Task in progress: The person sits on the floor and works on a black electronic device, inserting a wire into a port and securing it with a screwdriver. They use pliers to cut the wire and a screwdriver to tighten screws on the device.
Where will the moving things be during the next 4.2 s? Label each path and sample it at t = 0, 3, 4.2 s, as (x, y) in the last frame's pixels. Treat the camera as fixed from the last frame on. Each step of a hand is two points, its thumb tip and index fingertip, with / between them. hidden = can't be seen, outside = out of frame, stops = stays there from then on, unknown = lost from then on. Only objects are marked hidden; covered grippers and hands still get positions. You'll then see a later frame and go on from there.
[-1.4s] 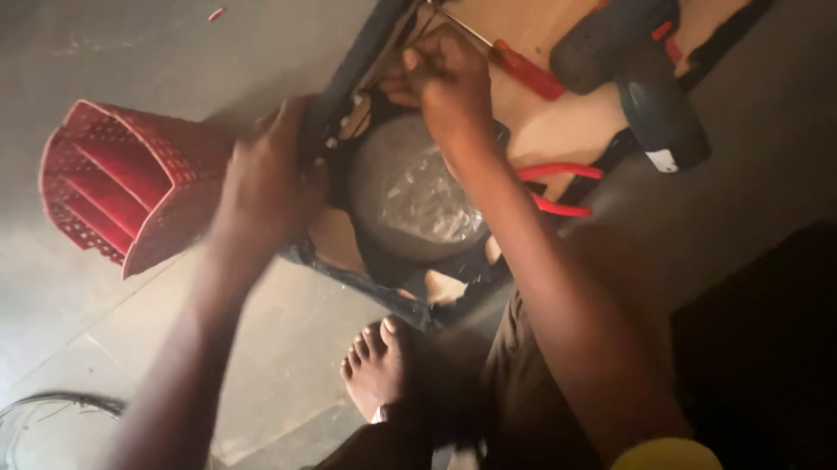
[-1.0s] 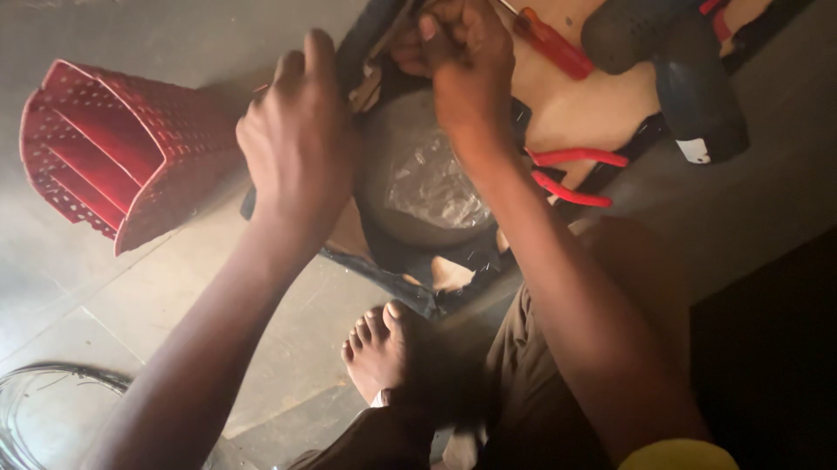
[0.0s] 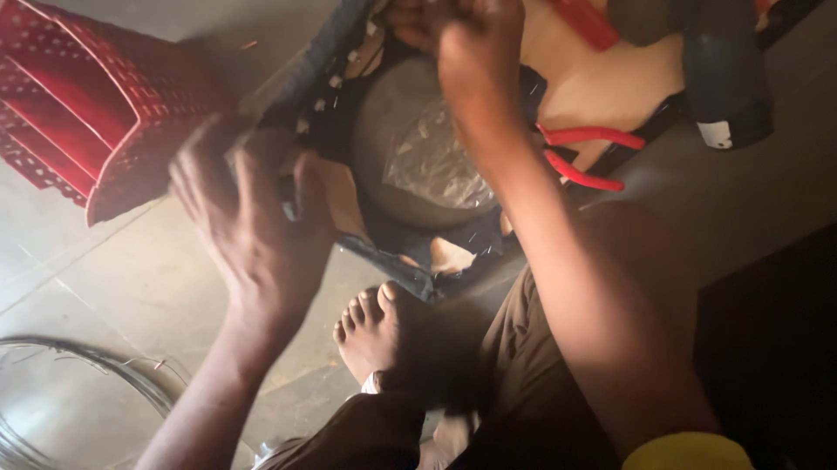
left hand: (305, 164)/(277, 149) (275, 117)/(263, 43) (318, 143)/(274, 90)
right hand: outside outside (334, 105)/(328, 93)

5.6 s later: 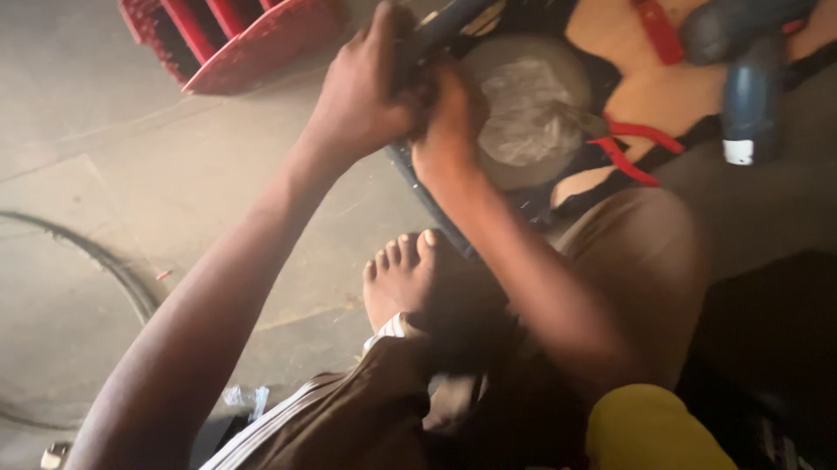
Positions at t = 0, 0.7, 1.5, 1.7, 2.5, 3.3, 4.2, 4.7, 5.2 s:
left hand: (417, 83)/(405, 26) (411, 82)/(405, 26) (408, 84)/(404, 33) (406, 86)/(402, 35) (402, 86)/(402, 38) (403, 85)/(403, 37) (408, 92)/(402, 38) (407, 75)/(404, 37) (406, 60)/(405, 39)
right hand: (437, 57)/(429, 57) (436, 59)/(429, 47) (504, 37)/(504, 23) (527, 11)/outside outside/(520, 12) (458, 62)/(452, 51) (453, 47)/(454, 49) (455, 44)/(453, 45) (568, 41)/(570, 34)

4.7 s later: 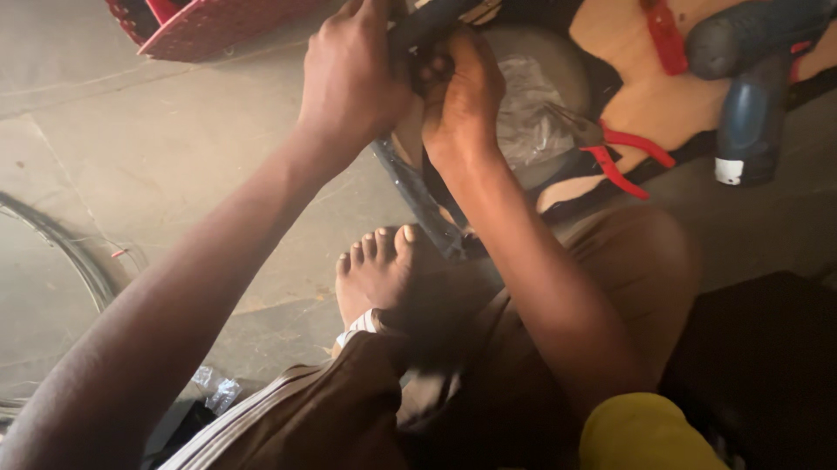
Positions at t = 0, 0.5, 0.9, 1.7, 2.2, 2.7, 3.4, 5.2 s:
red-handled screwdriver: (660, 29) (660, 29) (576, 76) (455, 144) (458, 140) (460, 119) (457, 116) (462, 126)
left hand: (395, 58)/(394, 16) (394, 42)/(395, 19) (395, 48)/(395, 10) (413, 45)/(389, 19) (406, 43)/(389, 23) (409, 41)/(396, 23) (418, 38)/(399, 18) (411, 32)/(396, 18)
right hand: (449, 29)/(447, 29) (570, 37)/(572, 30) (643, 24)/outside (444, 138)/(459, 127) (449, 135)/(461, 118) (466, 112)/(461, 130) (462, 108)/(460, 113) (448, 120)/(475, 112)

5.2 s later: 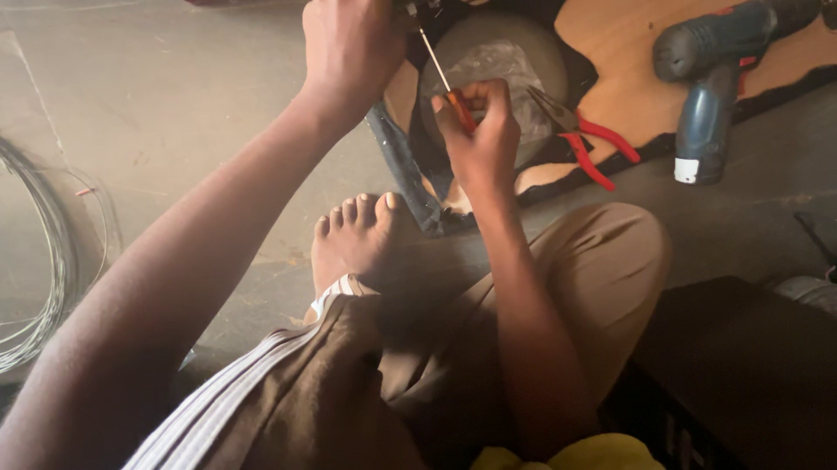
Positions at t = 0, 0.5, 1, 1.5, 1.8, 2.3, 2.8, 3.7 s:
red-handled screwdriver: (451, 95) (450, 98) (445, 79) (442, 82) (450, 89) (452, 88) (432, 79) (444, 87)
left hand: (411, 9)/outside (413, 14)/(398, 4) (405, 8)/(398, 2) (396, 11)/outside (395, 13)/outside (392, 5)/outside (388, 6)/outside (386, 3)/outside
right hand: (437, 99)/(463, 94) (433, 96)/(460, 91) (441, 105)/(456, 95) (435, 105)/(443, 100) (437, 91)/(457, 103) (439, 85)/(460, 88) (429, 84)/(440, 105) (433, 90)/(453, 95)

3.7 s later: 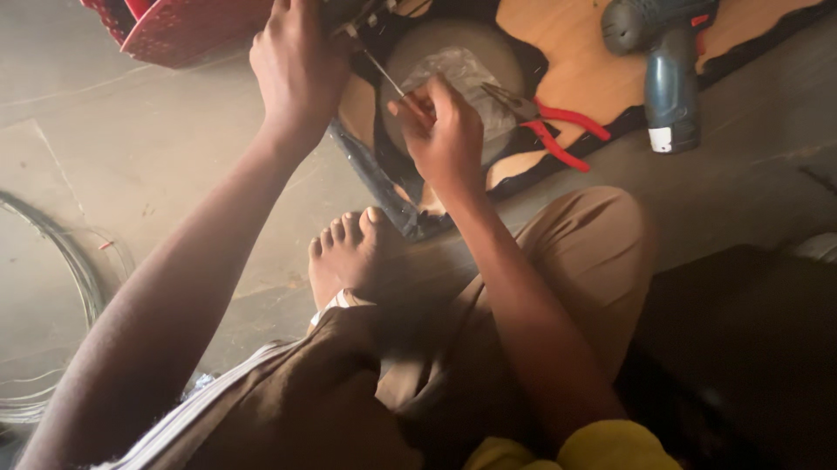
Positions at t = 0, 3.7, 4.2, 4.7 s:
red-handled screwdriver: (404, 98) (416, 77) stops
right hand: (393, 103)/(414, 105) (422, 89)/(428, 104) (420, 86)/(430, 96) (415, 83)/(419, 104)

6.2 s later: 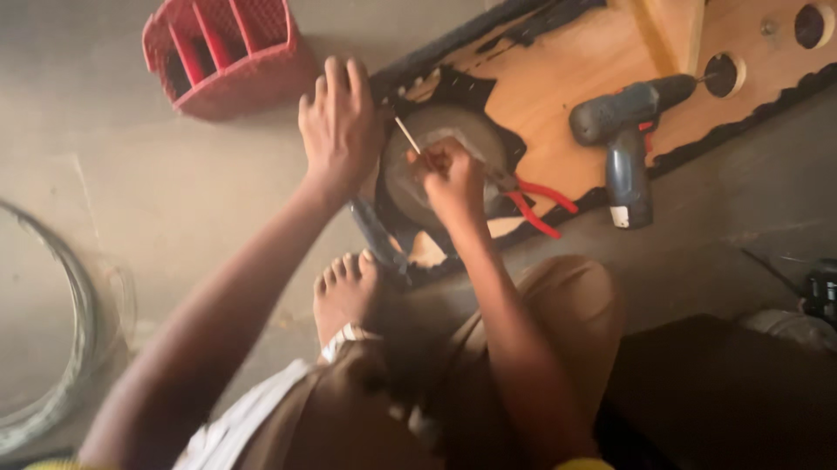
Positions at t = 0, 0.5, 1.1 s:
red-handled screwdriver: (418, 153) (434, 152) (444, 152)
left hand: (390, 106)/(355, 58) (383, 89)/(376, 54) (382, 89)/(383, 72)
right hand: (418, 156)/(423, 156) (432, 155)/(433, 153) (436, 156)/(450, 157)

